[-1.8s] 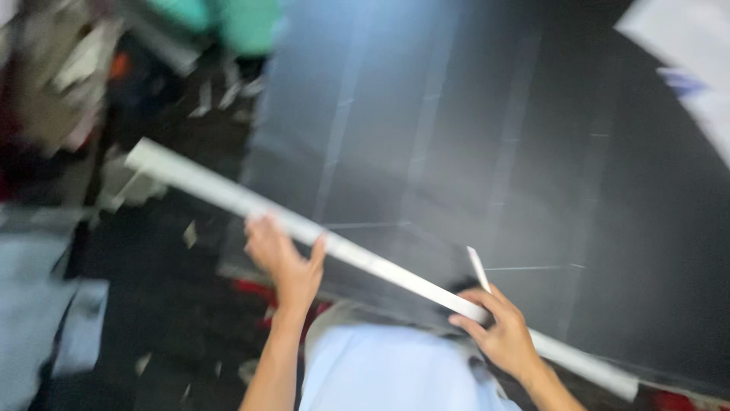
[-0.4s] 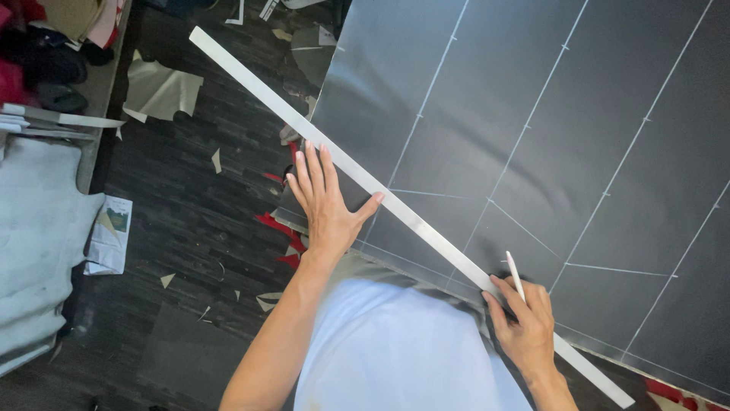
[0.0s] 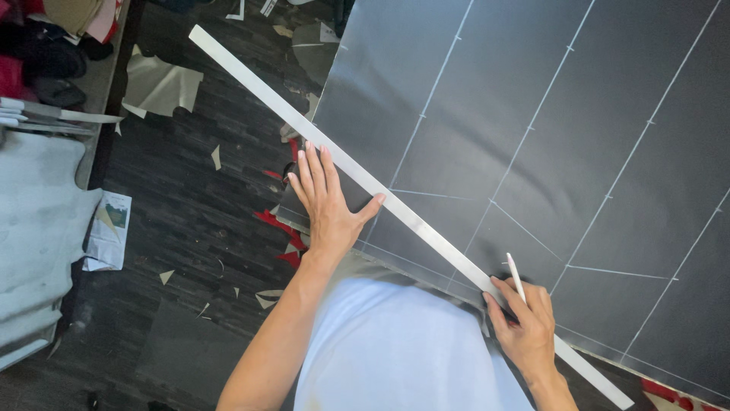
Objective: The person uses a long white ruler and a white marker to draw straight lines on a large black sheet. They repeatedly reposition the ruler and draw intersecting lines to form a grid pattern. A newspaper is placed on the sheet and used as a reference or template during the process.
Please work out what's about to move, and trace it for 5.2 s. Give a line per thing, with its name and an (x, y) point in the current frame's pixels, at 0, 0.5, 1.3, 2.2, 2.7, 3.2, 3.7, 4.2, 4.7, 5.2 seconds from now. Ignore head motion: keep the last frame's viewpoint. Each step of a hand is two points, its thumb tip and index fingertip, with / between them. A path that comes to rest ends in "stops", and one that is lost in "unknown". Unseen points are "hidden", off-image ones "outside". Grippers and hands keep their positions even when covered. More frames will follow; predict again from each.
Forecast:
long white ruler: (417, 225) (415, 221) (406, 216) (409, 209) (415, 219) (442, 236) (466, 232) (462, 215) (453, 211) (450, 209)
white marker pen: (517, 281) (516, 278) (419, 199) (428, 198) (545, 287) (555, 285) (568, 287) (578, 278) stops
left hand: (385, 197)/(320, 147) (390, 203)/(319, 147) (391, 204)/(316, 147) (391, 198)/(319, 146) (383, 209)/(317, 160) (369, 192)/(308, 158) (371, 147)/(306, 107) (384, 156)/(311, 102) stops
right hand: (486, 299)/(495, 278) (486, 296)/(494, 275) (421, 210)/(407, 190) (436, 203)/(424, 192) (524, 311)/(534, 289) (544, 307)/(545, 292) (538, 306)/(551, 284) (549, 297)/(561, 274) (545, 296)/(554, 275) (546, 294)/(553, 273)

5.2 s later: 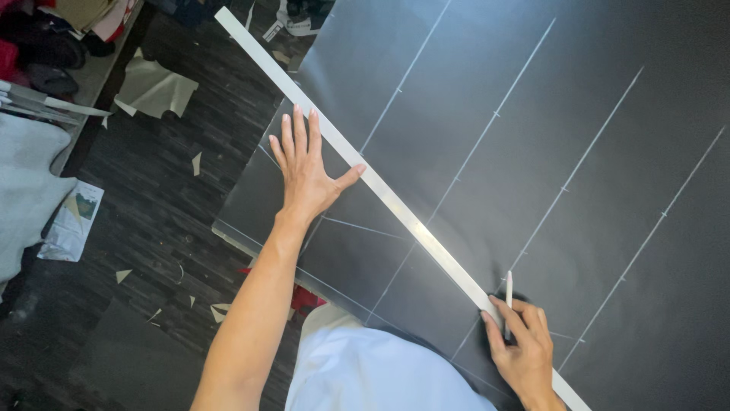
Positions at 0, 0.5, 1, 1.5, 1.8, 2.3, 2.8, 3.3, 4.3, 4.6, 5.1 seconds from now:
long white ruler: (411, 221) (400, 212) (393, 207) (390, 204) (395, 206) (421, 224) (440, 227) (438, 220) (440, 217) (431, 208) (408, 188)
white marker pen: (509, 303) (397, 182) (377, 161) (314, 91) (446, 212) (505, 298) (520, 297) (524, 297) (529, 291) (509, 228) (394, 144)
left hand: (364, 172)/(310, 110) (365, 172)/(310, 111) (364, 171)/(308, 110) (363, 175)/(311, 113) (361, 170)/(307, 110) (367, 162)/(314, 99) (382, 158)/(322, 95) (383, 159)/(321, 95) (387, 156)/(322, 96) stops
right hand: (485, 316)/(493, 296) (400, 188)/(391, 170) (383, 167)/(372, 155) (317, 101)/(309, 89) (454, 234)/(437, 212) (480, 312)/(495, 293) (496, 305)/(509, 288) (498, 306)/(511, 288) (503, 301)/(515, 283) (502, 248)/(496, 221) (397, 151)/(387, 134)

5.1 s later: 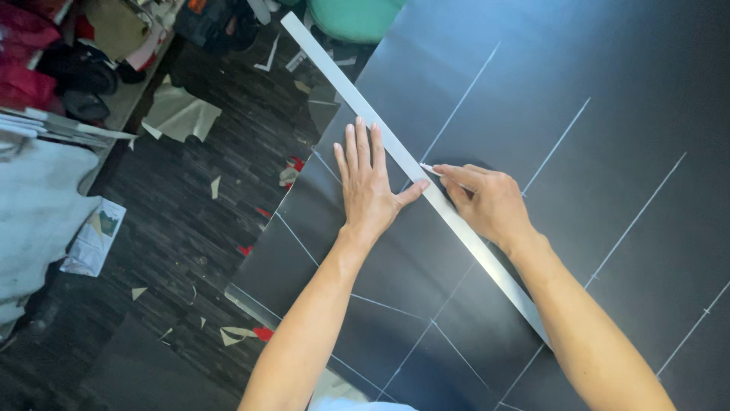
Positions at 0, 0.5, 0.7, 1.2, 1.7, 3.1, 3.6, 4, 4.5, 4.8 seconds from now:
long white ruler: (452, 219) (422, 171) (425, 175) (459, 223) (468, 212) (467, 209) (474, 217) (470, 210) (464, 209) (464, 205)
white marker pen: (443, 176) (367, 81) (426, 153) (605, 353) (622, 362) (627, 362) (630, 362) (644, 346) (522, 229) (503, 207)
left hand: (427, 183)/(370, 123) (427, 177)/(364, 116) (422, 171)/(361, 113) (434, 181)/(385, 129) (452, 193)/(397, 131) stops
right hand: (446, 183)/(436, 167) (353, 79)/(348, 72) (433, 156)/(422, 145) (564, 361)/(583, 347) (585, 372)/(605, 354) (589, 373)/(608, 351) (593, 371)/(613, 350) (614, 361)/(620, 336) (519, 229)/(512, 207) (499, 208)/(487, 191)

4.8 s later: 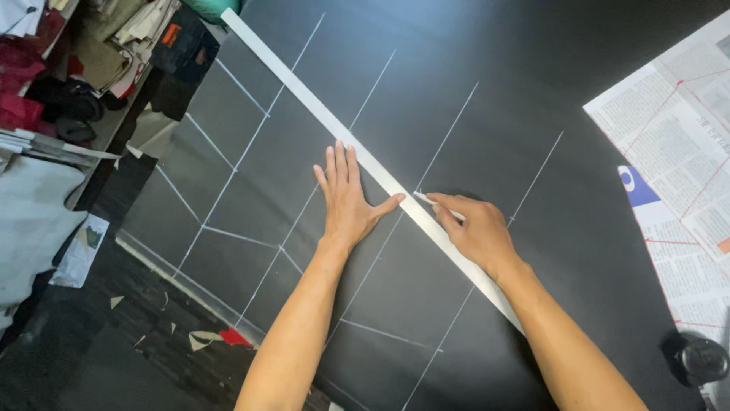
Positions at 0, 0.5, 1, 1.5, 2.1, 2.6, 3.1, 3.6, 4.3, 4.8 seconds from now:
long white ruler: (412, 208) (405, 204) (409, 205) (419, 221) (410, 225) stops
white marker pen: (439, 207) (405, 178) (452, 212) (569, 346) (545, 358) (542, 362) (540, 361) (541, 356) (543, 341) (450, 238)
left hand: (404, 200)/(345, 147) (404, 202)/(345, 149) (407, 201)/(346, 152) (410, 216)/(352, 169) stops
right hand: (434, 208)/(426, 194) (402, 176)/(393, 169) (456, 219)/(443, 208) (537, 348)/(558, 330) (524, 365)/(531, 345) (522, 369)/(526, 348) (523, 367)/(526, 347) (522, 367)/(524, 344) (528, 356)/(527, 334) (449, 243)/(439, 226)

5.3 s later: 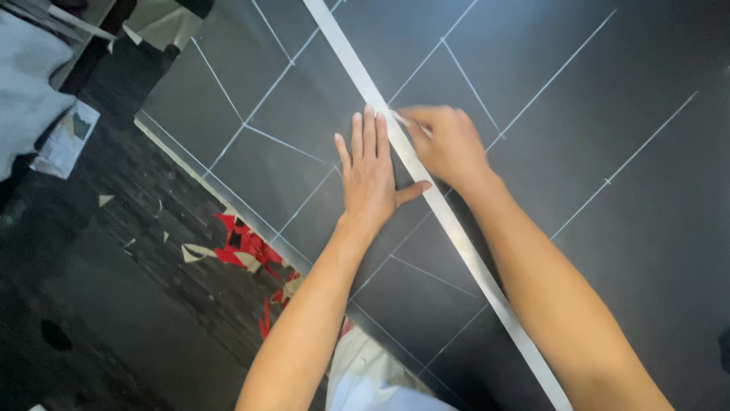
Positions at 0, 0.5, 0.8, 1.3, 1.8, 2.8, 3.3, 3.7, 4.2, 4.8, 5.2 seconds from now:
long white ruler: (424, 183) (413, 166) (401, 176) (421, 199) (427, 173) (434, 185) (434, 185) (428, 182) (424, 185) (420, 171) (414, 167)
white marker pen: (411, 124) (515, 286) (538, 332) (594, 281) (625, 245) (623, 256) (622, 260) (619, 255) (541, 173) (426, 157) (307, 101)
left hand: (428, 193)/(376, 119) (425, 190)/(376, 122) (405, 159)/(383, 113) (357, 172)/(318, 132) (349, 158)/(292, 125) (357, 159)/(277, 124) (364, 160)/(278, 122) (370, 162)/(276, 119) (376, 169)/(280, 127) (397, 163)/(297, 117) (400, 168)/(299, 120)
right hand: (407, 124)/(398, 113) (512, 313)/(504, 295) (499, 336)/(521, 319) (569, 299)/(576, 283) (605, 258)/(608, 249) (594, 258)/(603, 251) (592, 260)/(601, 255) (590, 260)/(598, 255) (549, 195)/(552, 173) (438, 161)/(427, 153) (318, 103)/(306, 100)

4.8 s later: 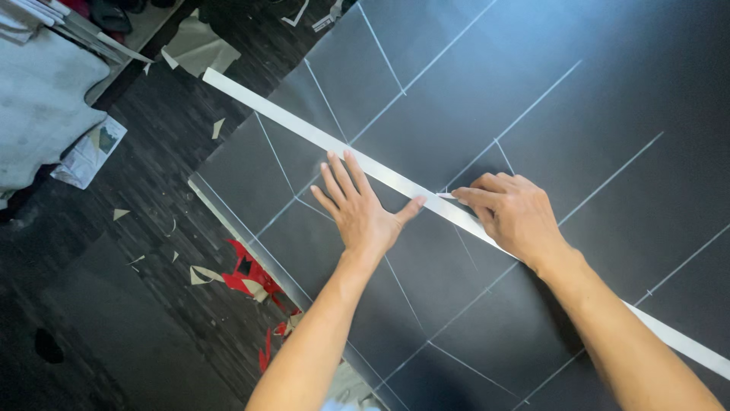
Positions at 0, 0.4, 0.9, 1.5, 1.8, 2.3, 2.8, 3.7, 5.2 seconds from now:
long white ruler: (447, 210) (442, 205) (469, 225) (482, 226) (486, 228) (482, 231) (485, 231) (475, 222) (459, 197)
white marker pen: (456, 198) (356, 140) (591, 297) (611, 295) (620, 307) (609, 310) (614, 315) (505, 225) (712, 324)
left hand: (426, 201)/(343, 152) (428, 205)/(345, 155) (434, 213)/(352, 160) (431, 203)/(347, 161) (432, 203)/(347, 159) (433, 202)/(344, 154) (437, 203)/(347, 154) (446, 207)/(353, 153) (436, 192)/(357, 142)
right hand: (468, 201)/(457, 194) (365, 142)/(355, 138) (569, 306)/(576, 276) (597, 295)/(608, 282) (602, 303)/(614, 290) (597, 307)/(609, 293) (601, 309)/(612, 299) (515, 236)/(507, 221) (675, 311)/(681, 295)

